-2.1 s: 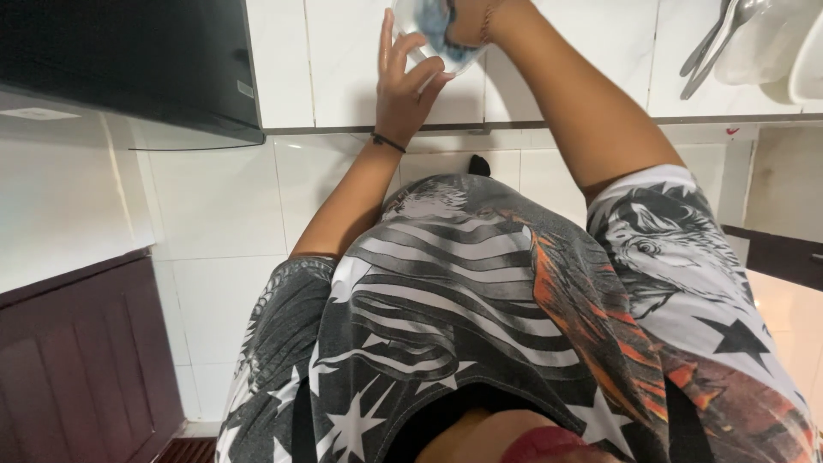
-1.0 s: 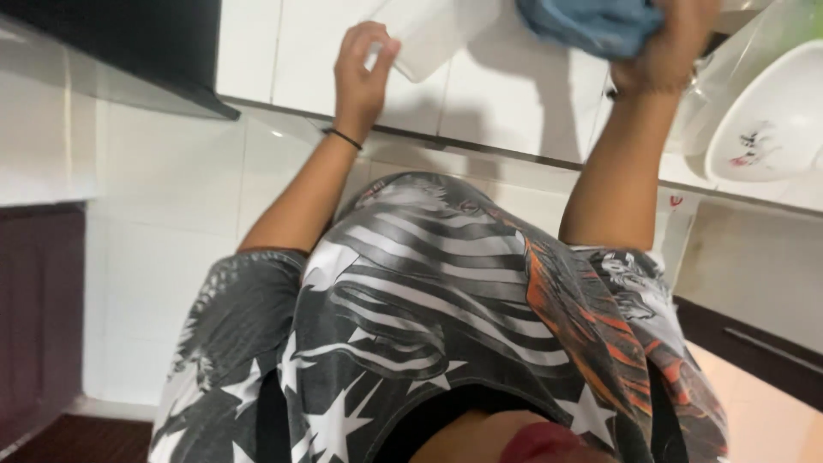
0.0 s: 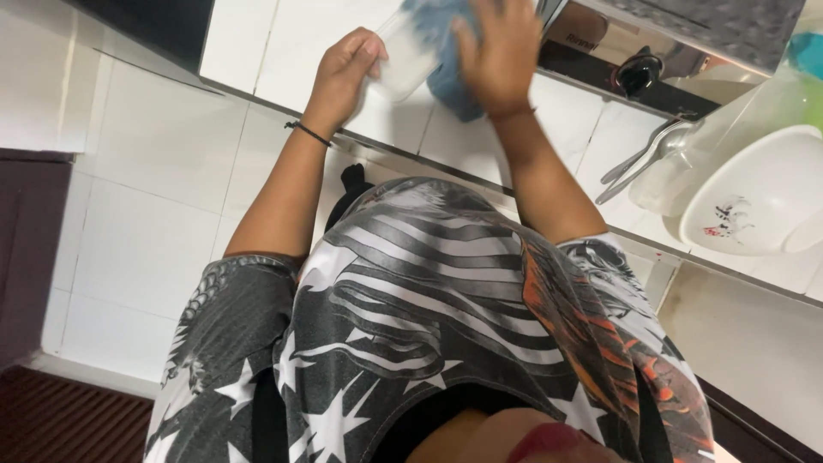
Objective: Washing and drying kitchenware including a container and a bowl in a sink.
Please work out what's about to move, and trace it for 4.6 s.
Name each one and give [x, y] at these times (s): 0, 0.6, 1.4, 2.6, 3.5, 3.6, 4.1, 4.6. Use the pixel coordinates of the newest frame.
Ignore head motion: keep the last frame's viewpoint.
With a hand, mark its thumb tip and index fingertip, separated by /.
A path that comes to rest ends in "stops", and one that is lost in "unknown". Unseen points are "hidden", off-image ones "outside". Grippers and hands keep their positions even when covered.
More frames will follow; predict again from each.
clear rectangular plastic container: [418, 46] [417, 52] [418, 54] [397, 50] [419, 41] [411, 37] [395, 45] [405, 32]
light blue striped dish cloth: [453, 54] [454, 52] [459, 65] [468, 69] [473, 58] [477, 59] [473, 58] [498, 49]
left hand: [373, 44]/[381, 60] [379, 45]/[386, 59] [385, 42]/[395, 55] [458, 11]/[435, 14] [391, 24]/[363, 50] [387, 22]/[362, 48] [397, 13]/[401, 1] [361, 19]/[362, 39]
right hand: [453, 34]/outside [419, 56]/[424, 20] [473, 53]/[451, 18] [474, 37]/[477, 11] [442, 50]/[443, 16] [465, 37]/[463, 13] [448, 64]/[444, 27] [452, 48]/[451, 15]

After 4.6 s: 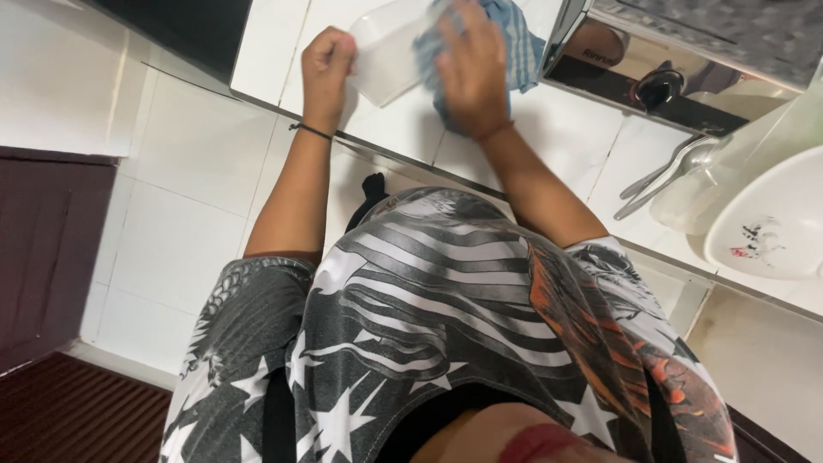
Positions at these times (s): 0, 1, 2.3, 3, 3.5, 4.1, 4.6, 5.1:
clear rectangular plastic container: [396, 49] [372, 36] [388, 40] [331, 49] [332, 60] [295, 19] [320, 29] [335, 39]
light blue striped dish cloth: [486, 58] [486, 55] [467, 47] [437, 65] [434, 72] [428, 77] [475, 90] [420, 56]
left hand: [353, 41]/[357, 59] [320, 34]/[339, 57] [341, 49]/[350, 67] [263, 27]/[264, 13] [368, 10]/[364, 17] [352, 55]/[344, 49] outside [280, 4]/outside
right hand: [441, 60]/[439, 29] [429, 59]/[430, 20] [442, 48]/[435, 20] [432, 55]/[426, 36] [401, 67]/[394, 23] [453, 53]/[445, 43] [514, 71]/[522, 47] unknown

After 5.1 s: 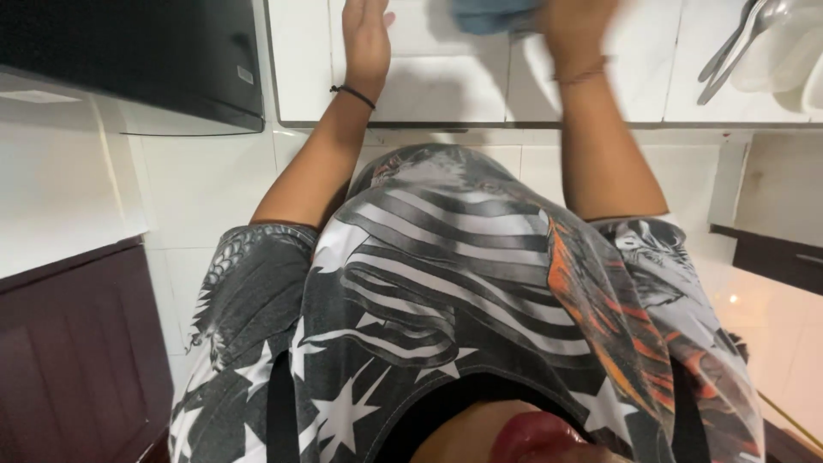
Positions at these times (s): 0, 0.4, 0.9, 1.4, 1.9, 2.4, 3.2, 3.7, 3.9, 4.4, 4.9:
clear rectangular plastic container: [431, 21] [411, 7] outside outside outside outside outside outside outside outside outside
light blue striped dish cloth: [540, 23] [487, 0] outside [537, 25] [555, 32] [564, 35] [537, 55] [554, 50] [552, 52] [543, 58] [558, 67]
left hand: outside [426, 24]/outside [437, 37]/outside [415, 27]/outside [434, 47]/outside [448, 59]/outside outside unknown

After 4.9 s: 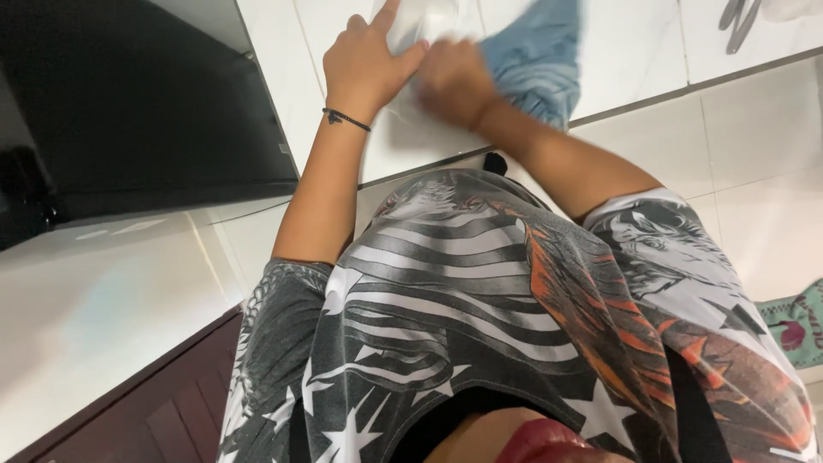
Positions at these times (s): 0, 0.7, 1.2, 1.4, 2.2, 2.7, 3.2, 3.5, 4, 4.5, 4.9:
clear rectangular plastic container: [422, 28] [412, 20] [405, 20] [411, 24] [423, 20] [422, 24] [424, 25] [415, 22] [424, 37] [406, 60] [413, 59]
light blue striped dish cloth: [534, 64] [548, 50] [547, 52] [546, 57] [535, 63] [512, 60] [515, 56] [533, 44] [579, 49] [550, 47] [519, 47]
left hand: [424, 48]/outside [420, 53]/outside [420, 56]/outside [423, 54]/outside [427, 52]/outside [422, 44]/outside [422, 45]/outside [423, 48]/outside [407, 28]/outside [387, 46]/[375, 12] [380, 56]/[367, 13]
right hand: [422, 71]/[424, 56] [444, 23]/[434, 11] [448, 14]/outside [439, 39]/[430, 24] [418, 62]/[421, 57] [393, 56]/[391, 36] [394, 64]/[393, 49] [413, 56]/[415, 47] [486, 16]/[489, 5] [402, 46]/[407, 28] [405, 103]/[394, 90]

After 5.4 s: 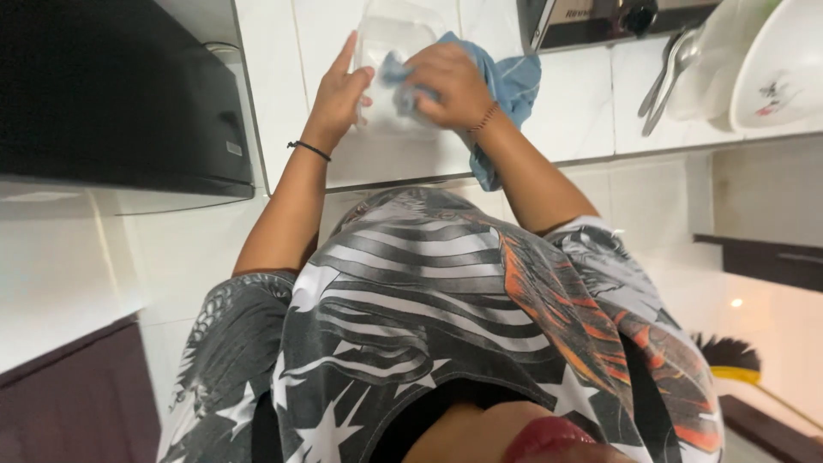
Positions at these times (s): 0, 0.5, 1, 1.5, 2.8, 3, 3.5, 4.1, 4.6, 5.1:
clear rectangular plastic container: [401, 67] [331, 39] [366, 49] [328, 241] stops
light blue striped dish cloth: [495, 93] [490, 100] [558, 99] [615, 129] [459, 259] [459, 259] [459, 259] [459, 259] [459, 259] [431, 217]
white bowl with floral print: hidden outside outside outside [688, 67] [696, 60] [708, 58] [696, 79] [396, 238] [372, 217]
left hand: [365, 71]/[349, 32] [307, 56]/[274, 36] [314, 55]/[265, 10] [362, 81]/[307, 28] [610, 43]/[599, 41] [606, 39]/[589, 51] [621, 38]/[626, 39] [570, 70]/[596, 57] [334, 206]/[350, 205] [335, 196]/[353, 200]
right hand: [417, 97]/[409, 83] [444, 89]/[453, 58] [477, 83]/[492, 44] [540, 103]/[566, 50] [757, 94]/[761, 49] [762, 103]/[777, 49] [769, 108]/[792, 53] [758, 174]/[811, 79] [499, 140]/[490, 116] [464, 123]/[482, 93]

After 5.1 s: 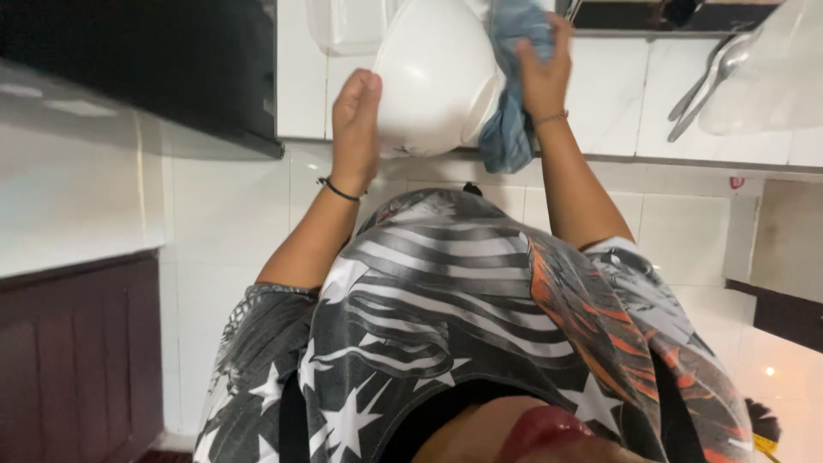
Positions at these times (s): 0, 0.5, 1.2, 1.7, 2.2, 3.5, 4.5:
light blue striped dish cloth: [512, 80] [400, 77] [439, 84] [491, 123] [487, 112] hidden [589, 137]
white bowl with floral print: [435, 77] [433, 66] [442, 72] [431, 51] [437, 56] [454, 66] [477, 81]
left hand: [372, 76]/[389, 89] [398, 70]/[403, 87] [398, 70]/[404, 90] [384, 70]/[356, 33] [411, 63]/[388, 27] [404, 45]/[416, 50] [384, 58]/[409, 48]
right hand: [507, 48]/[534, 17] [441, 115]/[467, 56] [424, 81]/[426, 32] [536, 22]/outside [424, 110]/[416, 78] unknown

